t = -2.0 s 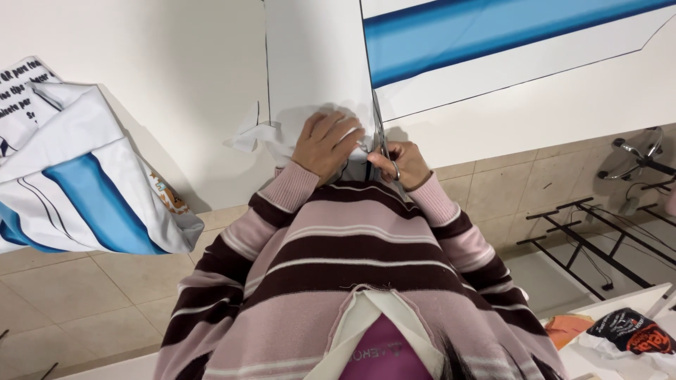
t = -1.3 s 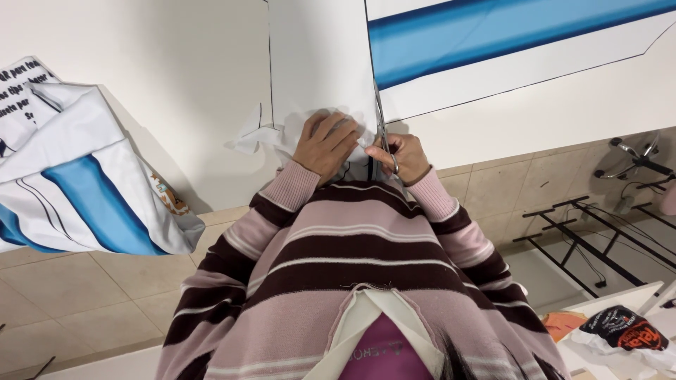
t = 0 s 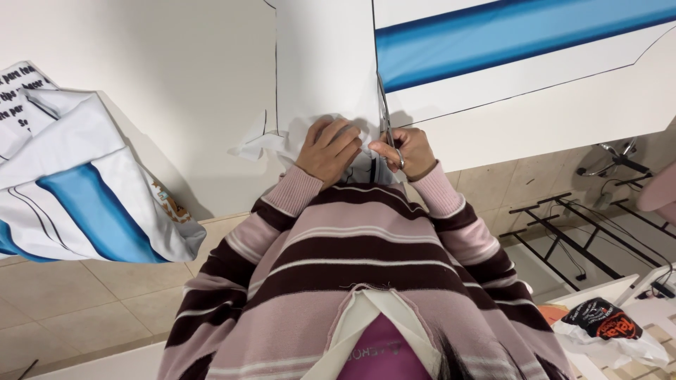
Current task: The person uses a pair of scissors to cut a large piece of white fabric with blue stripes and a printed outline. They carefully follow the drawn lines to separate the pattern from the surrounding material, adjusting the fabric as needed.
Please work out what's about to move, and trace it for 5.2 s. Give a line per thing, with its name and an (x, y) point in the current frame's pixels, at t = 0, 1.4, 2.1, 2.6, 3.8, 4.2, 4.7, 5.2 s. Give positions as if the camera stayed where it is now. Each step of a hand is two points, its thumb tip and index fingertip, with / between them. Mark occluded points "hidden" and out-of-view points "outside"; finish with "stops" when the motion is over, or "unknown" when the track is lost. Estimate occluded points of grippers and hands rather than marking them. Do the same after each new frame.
metal scissors: (388, 125) (385, 93) (384, 79) (384, 74) (385, 59) (386, 46) (387, 46) (387, 30)
right hand: (371, 145)/(383, 155) (367, 111)/(377, 125) (366, 99)/(374, 113) (366, 96)/(378, 110) (366, 79)/(378, 96) (368, 66)/(373, 83) (367, 65)/(377, 83) (368, 43)/(376, 68)

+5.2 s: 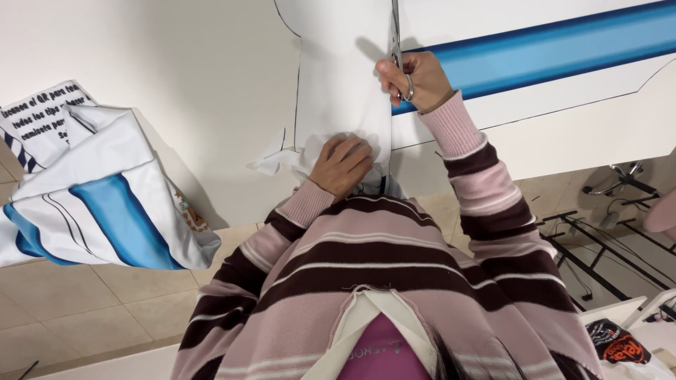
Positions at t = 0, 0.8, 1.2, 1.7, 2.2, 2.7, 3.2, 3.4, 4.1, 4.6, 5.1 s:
metal scissors: (397, 51) (402, 46) (400, 38) (409, 47) (407, 201) (378, 162) (378, 72) (411, 52) (387, 145) (593, 89) (597, 118)
large white fabric sheet with blue stripes and printed outline: (459, 74) (463, 75) (461, 73) (471, 71) (489, 67) (533, 88) (521, 59) (520, 34) (542, 98) (473, 46) (472, 49)
left hand: (367, 167)/(368, 159) (367, 167)/(369, 159) (366, 168)/(368, 160) (369, 165)/(371, 157) (362, 163)/(362, 162) (335, 220)/(302, 193) (332, 199)/(334, 190) (306, 181)/(300, 173) (212, 151)/(178, 119) (359, 133)/(361, 77) (349, 166)/(360, 124)
right hand: (378, 63)/(386, 86) (383, 57)/(388, 77) (379, 47)/(393, 73) (388, 63)/(391, 77) (385, 207)/(399, 196) (349, 196)/(368, 188) (351, 79)/(358, 77) (422, 22)/(418, 24) (375, 144)/(380, 142) (561, 94)/(599, 86) (571, 109)/(623, 102)

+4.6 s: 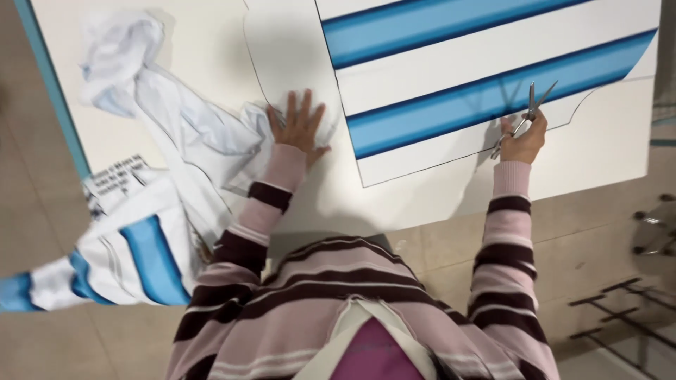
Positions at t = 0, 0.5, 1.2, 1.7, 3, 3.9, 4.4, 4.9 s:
metal scissors: (525, 117) (538, 141) (371, 163) (368, 154) (366, 132) (366, 121) (363, 109) (366, 111)
large white fabric sheet with blue stripes and printed outline: (412, 84) (412, 87) (411, 104) (406, 99) (405, 91) stops
left hand: (326, 151)/(322, 103) (319, 178)/(322, 136) (310, 142)/(319, 129) (335, 135)/(317, 91) (341, 132)/(314, 84) stops
right hand: (502, 124)/(529, 114) (516, 137)/(554, 125) (367, 172)/(365, 175) (364, 164)/(368, 173) (355, 144)/(362, 152) (354, 136)/(362, 145) (351, 118)/(358, 131) (352, 124)/(362, 134)

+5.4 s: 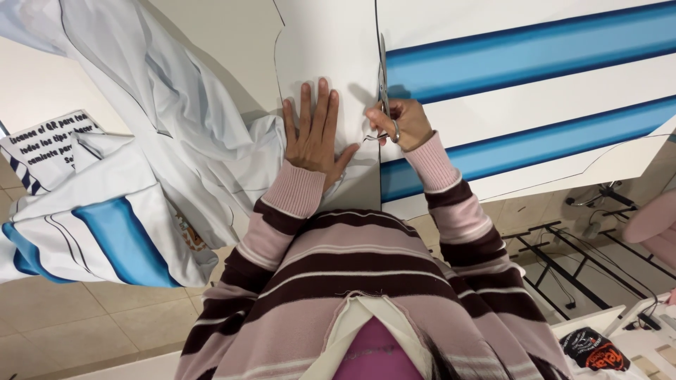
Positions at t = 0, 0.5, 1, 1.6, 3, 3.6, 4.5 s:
metal scissors: (384, 97) (385, 99) (384, 81) (388, 83) (448, 89) (512, 157) (403, 190)
large white fabric sheet with blue stripes and printed outline: (448, 108) (446, 107) (448, 109) (450, 108) (466, 84) (440, 79) (436, 108)
left hand: (355, 146)/(331, 92) (356, 145)/(331, 91) (356, 147)/(332, 94) (357, 147)/(333, 93) (356, 145)/(335, 86) (335, 145)/(326, 93) (343, 165)/(341, 128)
right hand: (368, 112)/(371, 123) (367, 115)/(376, 126) (368, 95)/(370, 108) (368, 97)/(378, 111) (423, 106)/(429, 98) (481, 162)/(528, 144) (390, 200)/(395, 185)

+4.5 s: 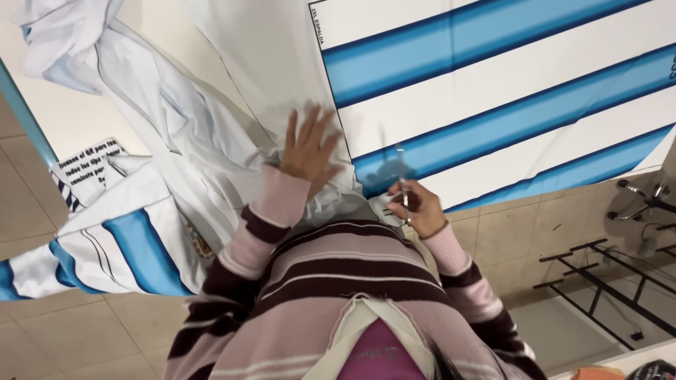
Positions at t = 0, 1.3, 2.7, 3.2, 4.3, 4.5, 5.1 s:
metal scissors: (404, 192) (365, 141) (366, 135) (366, 134) (364, 125) (364, 124) (364, 114)
large white fabric sheet with blue stripes and printed outline: (423, 106) (413, 89) (414, 86) (412, 85) (414, 88) stops
left hand: (341, 167)/(337, 131) (318, 80)/(289, 46) (345, 116)/(293, 43) (349, 116)/(291, 45) (346, 119)/(293, 48) (346, 118)/(294, 48) (351, 116)/(297, 50)
right hand: (391, 203)/(396, 188) (356, 154)/(359, 160) (357, 152)/(363, 161) (352, 148)/(361, 156) (351, 141)/(363, 150) (352, 139)/(365, 150) (351, 127)/(362, 140)

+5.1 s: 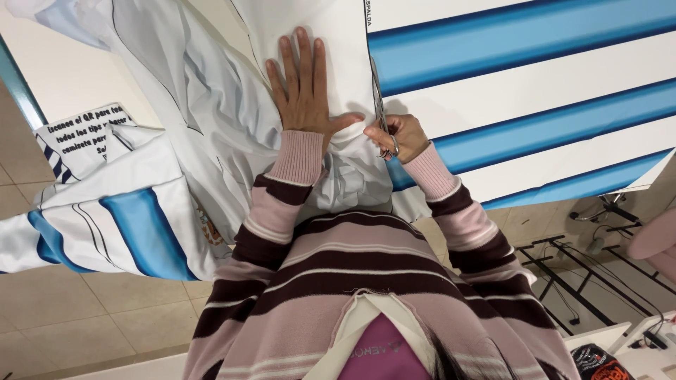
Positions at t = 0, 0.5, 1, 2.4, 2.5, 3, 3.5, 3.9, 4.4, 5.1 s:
metal scissors: (382, 114) (384, 108) (384, 104) (380, 82) (380, 81) (379, 82) (379, 65) (378, 63) (378, 49) (376, 35)
left hand: (369, 118)/(314, 38) (369, 121)/(319, 44) (366, 121)/(319, 41) (365, 125)/(326, 43) (363, 124)/(326, 42) (363, 125)/(327, 44) (362, 126)/(325, 43) (364, 125)/(324, 43) (364, 124)/(322, 45) (363, 129)/(326, 51)
right hand: (367, 129)/(376, 142) (371, 123)/(374, 132) (367, 120)/(381, 134) (362, 92)/(370, 110) (360, 89)/(369, 108) (360, 93)/(375, 111) (357, 74)/(369, 94) (359, 75)/(374, 95) (356, 60)/(369, 81) (354, 41)/(367, 66)

